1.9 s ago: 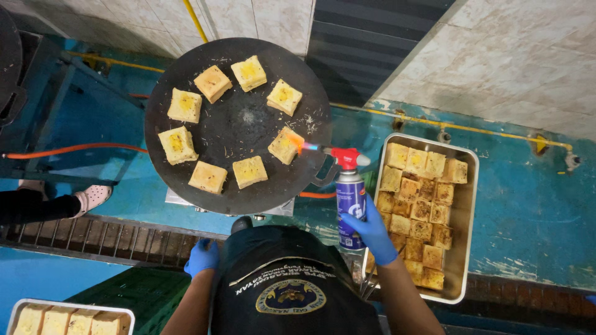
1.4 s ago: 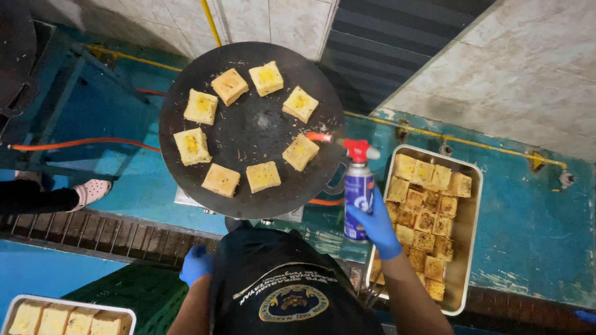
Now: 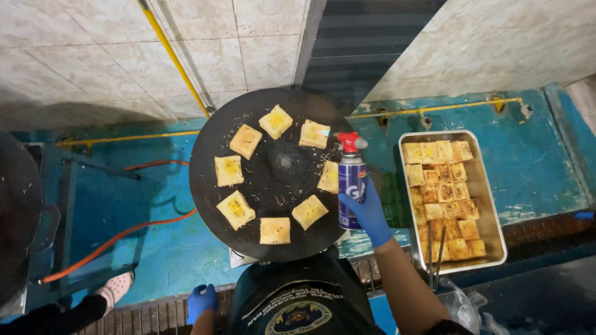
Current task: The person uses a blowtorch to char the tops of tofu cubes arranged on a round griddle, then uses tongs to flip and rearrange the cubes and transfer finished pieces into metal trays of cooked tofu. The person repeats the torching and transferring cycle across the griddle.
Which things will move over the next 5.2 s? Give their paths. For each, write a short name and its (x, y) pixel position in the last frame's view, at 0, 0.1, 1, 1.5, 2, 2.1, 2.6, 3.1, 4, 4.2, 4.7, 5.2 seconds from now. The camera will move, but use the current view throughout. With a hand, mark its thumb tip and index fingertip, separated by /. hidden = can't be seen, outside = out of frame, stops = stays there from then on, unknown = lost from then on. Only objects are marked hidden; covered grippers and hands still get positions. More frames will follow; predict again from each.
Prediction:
blowtorch with purple gas can and red head: (352, 181) (357, 183) (360, 176) (358, 182) (342, 175) (341, 178) (343, 187) (343, 194) (315, 164) (316, 167) (324, 160) (313, 162)
left hand: (213, 278)/(204, 280) (211, 278)/(201, 281) (205, 277)/(196, 278) (208, 278)/(199, 280) (207, 278)/(198, 280) (207, 277)/(198, 278) (204, 288)/(195, 290) (209, 279)/(199, 280) (202, 285)/(196, 287) stops
right hand: (343, 197)/(356, 173) (347, 198)/(362, 175) (348, 189)/(364, 169) (348, 196)/(361, 175) (335, 190)/(347, 168) (333, 194)/(345, 172) (333, 203)/(346, 181) (332, 210)/(350, 185) (307, 179)/(317, 157) (308, 183)/(316, 162) (316, 175)/(327, 156) (306, 178)/(313, 159)

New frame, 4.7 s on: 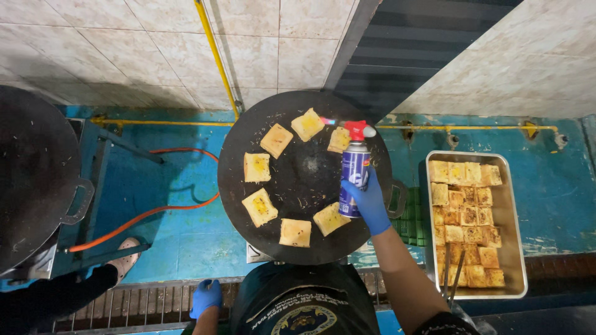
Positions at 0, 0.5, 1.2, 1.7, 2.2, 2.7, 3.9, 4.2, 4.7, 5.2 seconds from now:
blowtorch with purple gas can and red head: (355, 169) (344, 170) (340, 165) (355, 171) (348, 169) (316, 186) (319, 176) (318, 183) (328, 178) (329, 189)
right hand: (345, 183)/(358, 165) (335, 186)/(343, 167) (332, 181)/(340, 159) (346, 185)/(357, 166) (340, 184)/(350, 164) (312, 204)/(317, 176) (312, 193)/(318, 167) (313, 202)/(317, 177) (322, 195)/(327, 174) (323, 206)/(329, 185)

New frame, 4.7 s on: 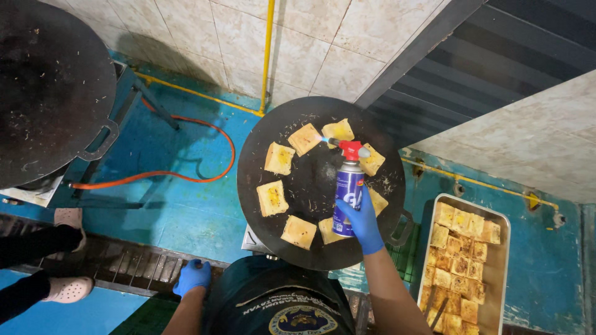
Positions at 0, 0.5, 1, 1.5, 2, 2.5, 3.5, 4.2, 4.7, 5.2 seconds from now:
blowtorch with purple gas can and red head: (349, 189) (347, 200) (346, 205) (316, 215) (320, 212) (324, 205) (334, 219) (349, 214) (357, 201) (362, 213)
left hand: (208, 260)/(200, 259) (210, 260)/(201, 258) (209, 261)/(200, 259) (209, 264)/(201, 263) (209, 268)/(202, 266) (209, 270)/(202, 267) (213, 270)/(206, 267) (217, 288)/(207, 287) (245, 320)/(235, 321) outside
right hand: (339, 203)/(349, 185) (338, 214)/(347, 196) (336, 218)/(345, 202) (310, 232)/(315, 208) (314, 230)/(320, 205) (317, 223)/(324, 198) (327, 237)/(334, 212) (342, 231)/(345, 209) (355, 216)/(354, 197) (362, 228)/(359, 209)

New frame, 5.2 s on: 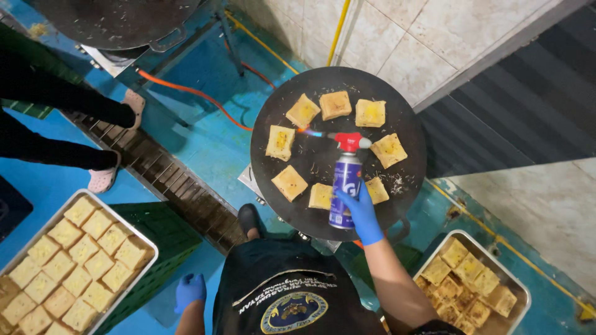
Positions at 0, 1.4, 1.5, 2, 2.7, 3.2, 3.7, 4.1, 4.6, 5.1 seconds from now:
blowtorch with purple gas can and red head: (346, 181) (326, 182) (326, 178) (332, 190) (339, 196) (339, 195) (343, 184) (339, 211) (339, 242) (332, 236)
left hand: (202, 271)/(191, 271) (212, 258)/(202, 256) (212, 259)/(201, 258) (218, 254)/(207, 253) (218, 256)/(207, 254) (218, 257)/(207, 255) (216, 259)/(205, 256) (218, 258)/(208, 255) (223, 251)/(212, 247) (221, 253)/(209, 249)
right hand: (339, 193)/(346, 178) (320, 202)/(325, 177) (320, 198)/(326, 174) (327, 209)/(332, 182) (334, 215)/(340, 188) (335, 214)/(339, 190) (338, 198)/(341, 183) (336, 230)/(340, 204) (337, 263)/(340, 230) (327, 258)/(333, 224)

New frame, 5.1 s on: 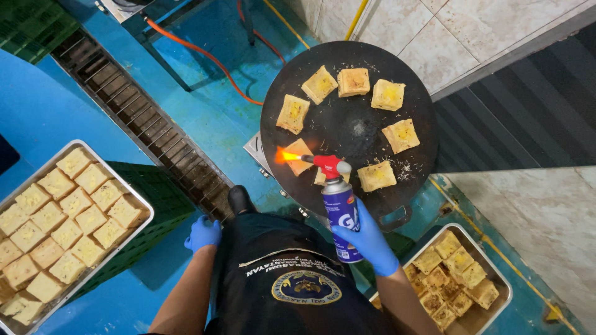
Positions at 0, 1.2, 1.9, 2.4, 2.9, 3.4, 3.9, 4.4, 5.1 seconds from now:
blowtorch with purple gas can and red head: (341, 207) (358, 221) (358, 214) (354, 204) (360, 222) (328, 227) (256, 229) (246, 240) outside
left hand: (219, 218)/(207, 213) (227, 217)/(218, 212) (227, 217)/(216, 211) (230, 216)/(221, 212) (232, 214)/(228, 210) (280, 208)/(282, 204) (246, 253)/(260, 234) (242, 265)/(255, 239) outside
right hand: (334, 228)/(342, 196) (352, 242)/(360, 208) (353, 235)/(361, 202) (347, 224)/(356, 192) (353, 242)/(365, 209) (315, 247)/(338, 216) (238, 255)/(276, 228) (223, 284)/(265, 268) outside

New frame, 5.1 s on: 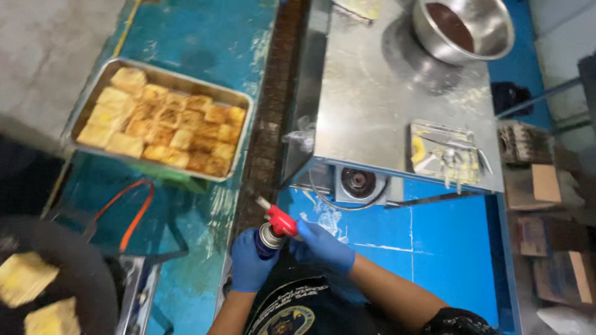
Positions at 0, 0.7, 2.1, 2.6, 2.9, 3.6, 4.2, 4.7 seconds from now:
blowtorch with purple gas can and red head: (273, 234) (393, 120) hidden hidden hidden hidden hidden hidden
metal tongs: (218, 159) (218, 159) (218, 138) (166, 237) (127, 251) (101, 251) (84, 266) (77, 274)
yellow tofu cube: (69, 293) (69, 293) (69, 293) (69, 293) (69, 293) (68, 293) (53, 304) (49, 310)
left hand: (279, 246)/(262, 232) (257, 236)/(226, 231) (282, 327)/outside outside outside outside outside outside
right hand: (296, 227)/(287, 232) (396, 117)/(406, 114) (223, 153)/(230, 139) (196, 236)/(202, 239) (151, 248)/(169, 243) (119, 237)/(134, 230) (96, 254)/(111, 248) (84, 263)/(100, 262)

